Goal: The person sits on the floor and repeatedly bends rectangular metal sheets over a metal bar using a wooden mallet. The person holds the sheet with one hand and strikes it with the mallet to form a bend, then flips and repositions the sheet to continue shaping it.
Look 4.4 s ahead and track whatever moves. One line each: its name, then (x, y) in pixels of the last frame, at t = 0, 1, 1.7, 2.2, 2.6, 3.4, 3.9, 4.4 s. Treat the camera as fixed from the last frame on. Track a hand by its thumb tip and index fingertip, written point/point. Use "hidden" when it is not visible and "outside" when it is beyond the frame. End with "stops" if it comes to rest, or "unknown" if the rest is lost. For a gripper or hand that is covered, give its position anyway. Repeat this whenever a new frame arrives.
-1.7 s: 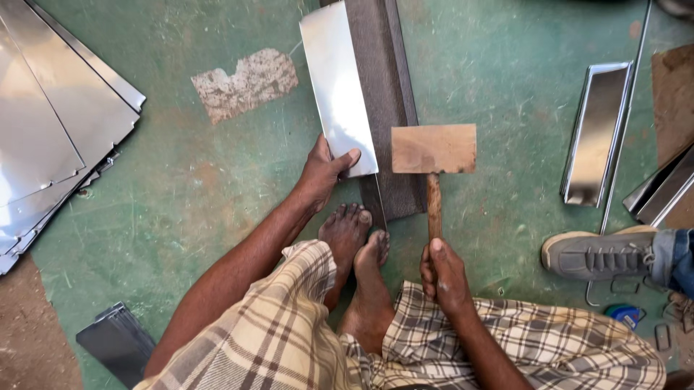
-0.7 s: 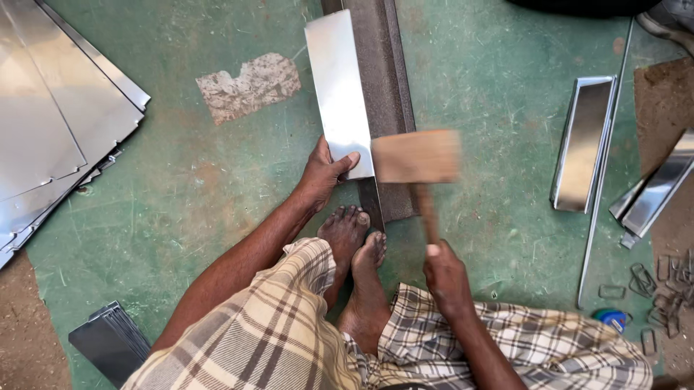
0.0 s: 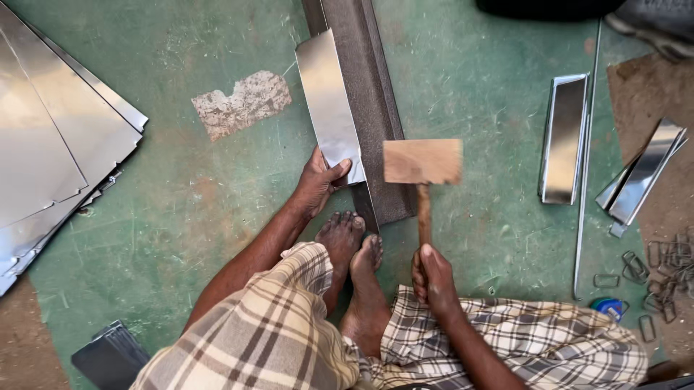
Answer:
wooden mallet: (423, 169) (431, 140) (395, 102) (425, 49) (474, 109) (418, 173) (411, 128) (409, 86)
shiny rectangular metal sheets: (331, 106) (343, 139) (349, 158) (348, 158) (345, 157) stops
left hand: (347, 163)/(339, 141) (350, 176)/(348, 159) (338, 97)/(334, 92) (338, 95)/(333, 92) (336, 94)/(333, 90) (334, 105)/(326, 100) (332, 113)/(328, 106) (335, 107)/(334, 104)
right hand: (431, 249)/(422, 271) (437, 213)/(436, 236) (424, 180)/(417, 207) (431, 158)/(423, 180) (429, 196)/(427, 213) (443, 249)/(434, 269) (435, 212)/(423, 233) (431, 172)/(419, 194)

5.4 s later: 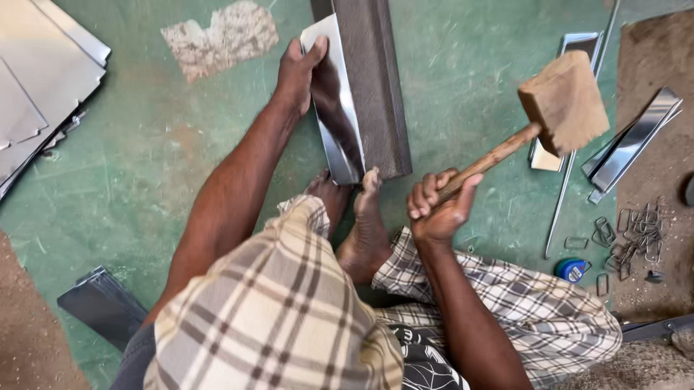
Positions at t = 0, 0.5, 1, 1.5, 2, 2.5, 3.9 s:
wooden mallet: (557, 108) (450, 110) (625, 161) (474, 141) (424, 83) (379, 10) (443, 124)
shiny rectangular metal sheets: (335, 100) (333, 87) (333, 76) (332, 73) (333, 77) (335, 81) (330, 63)
left hand: (327, 33)/(321, 33) (353, 150)/(325, 83) (350, 152)/(325, 76) (349, 155)/(323, 79) (351, 163)/(324, 90) (352, 168)/(327, 93) (342, 128)/(342, 119)
right hand: (466, 178)/(436, 198) (443, 187)/(421, 208) (484, 221)/(452, 223) (452, 212)/(423, 227) (441, 163)/(418, 185) (435, 97)/(413, 124) (436, 197)/(422, 218)

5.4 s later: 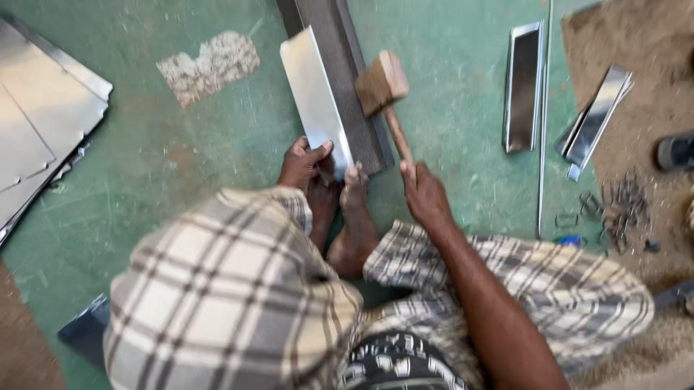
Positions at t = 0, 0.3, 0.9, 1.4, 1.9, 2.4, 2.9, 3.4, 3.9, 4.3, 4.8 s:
wooden mallet: (383, 90) (391, 103) (353, 39) (549, 89) (515, 94) (447, 21) (390, 48) (390, 122) (613, 141) (391, 132) (522, 56)
shiny rectangular metal sheets: (317, 103) (322, 123) (323, 129) (318, 130) (320, 125) (325, 130) (325, 131) (321, 111) (317, 102) (317, 102) (320, 116)
left hand: (326, 131)/(317, 124) (304, 61)/(303, 63) (303, 69)/(304, 69) (302, 74)/(301, 76) (299, 64)/(300, 62) (303, 62)/(306, 62) (305, 65)/(309, 66) (342, 168)/(310, 109) (339, 161)/(303, 98) (338, 163)/(303, 105) (340, 173)/(309, 120)
right hand: (405, 165)/(414, 180) (413, 183)/(414, 202) (408, 130)/(401, 154) (440, 190)/(424, 204) (436, 205)/(421, 226) (423, 140)/(404, 160) (407, 139)/(405, 166) (416, 198)/(411, 222) (475, 223)/(448, 234) (433, 207)/(420, 229) (421, 159)/(406, 176)

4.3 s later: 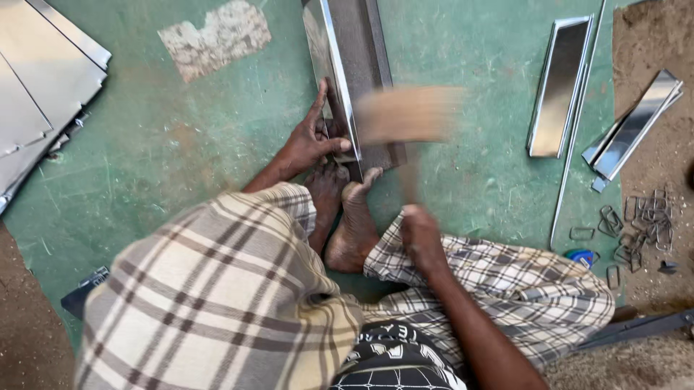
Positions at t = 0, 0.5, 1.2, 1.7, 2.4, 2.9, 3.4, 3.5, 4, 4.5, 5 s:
wooden mallet: (408, 122) (568, 56) (402, 1) (465, 121) stops
shiny rectangular metal sheets: (332, 78) (334, 93) (334, 89) (331, 65) (371, 122) (323, 107) (344, 115) (343, 114) (332, 91) (329, 97) (351, 75)
left hand: (348, 146)/(317, 79) (350, 156)/(322, 96) (352, 162)/(323, 97) (345, 51)/(319, 10) (358, 128)/(386, 99) (334, 129)/(299, 73) (344, 137)/(319, 70) (337, 130)/(319, 73) (303, 85)/(324, 82) (322, 85)/(304, 63) (348, 54)/(318, 28)
right hand: (443, 202)/(426, 222) (436, 151)/(418, 167) (422, 104)/(413, 128) (378, 240)/(388, 233) (402, 156)/(365, 141) (336, 145)/(332, 125) (352, 149)/(347, 139) (353, 147)/(351, 139) (349, 130)/(354, 128) (338, 140)/(349, 114) (382, 154)/(390, 128)

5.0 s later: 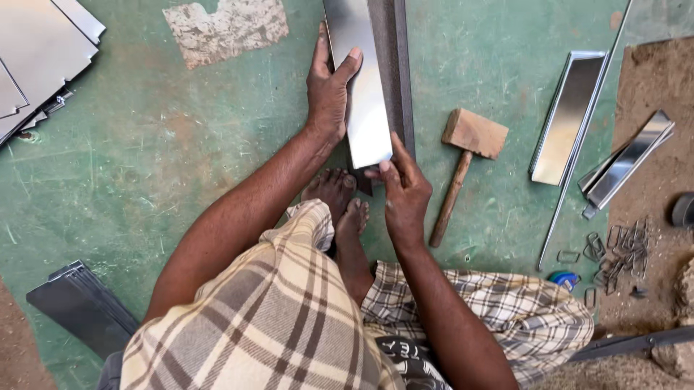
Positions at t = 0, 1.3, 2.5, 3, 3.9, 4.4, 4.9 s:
wooden mallet: (473, 141) (459, 127) (501, 115) (401, 121) (440, 93) (432, 64) (439, 34)
shiny rectangular metal sheets: (359, 78) (335, 69) (329, 76) (328, 63) (335, 98) (340, 104) (342, 110)
left hand: (358, 56)/(328, 24) (345, 71)/(308, 32) (337, 73)/(300, 35) (338, 70)/(306, 34) (356, 139)/(319, 94) (340, 41)/(315, 16) (334, 41)/(335, 37)
right hand: (384, 161)/(393, 135) (447, 207)/(430, 221) (440, 209)/(420, 219) (418, 201)/(402, 222) (434, 169)/(431, 194) (434, 157)/(416, 184) (438, 141)/(425, 164)

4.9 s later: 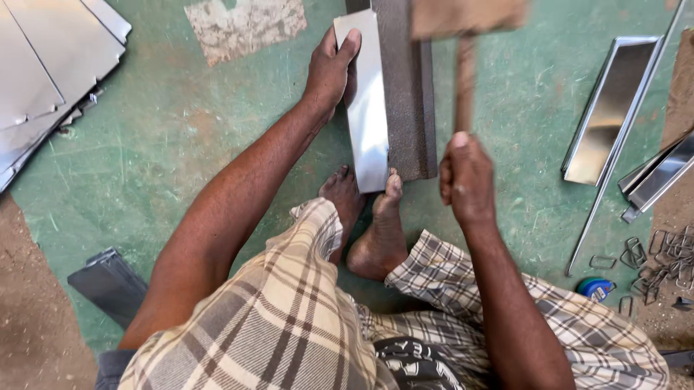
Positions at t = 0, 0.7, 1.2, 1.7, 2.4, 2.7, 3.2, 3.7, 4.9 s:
wooden mallet: (468, 22) (539, 37) (564, 126) (611, 72) (535, 16) (619, 57) (478, 124) (652, 268) (494, 75)
shiny rectangular metal sheets: (364, 101) (364, 101) (362, 97) (363, 100) (363, 106) (364, 106) (361, 100) (356, 86) (351, 81)
left hand: (358, 29)/(359, 25) (358, 36)/(360, 35) (356, 37)/(351, 38) (358, 38)/(360, 35) (360, 37)/(358, 20) (360, 37)/(362, 31) (357, 56)/(358, 48) (358, 84)/(335, 58) (353, 92)/(341, 66)
right hand: (463, 137)/(448, 160) (464, 167)/(451, 180) (466, 222)/(449, 233) (483, 172)/(459, 190) (480, 125)/(448, 147) (501, 136)/(471, 153) (455, 201)/(435, 224) (630, 283)/(593, 246) (472, 169)/(441, 187)

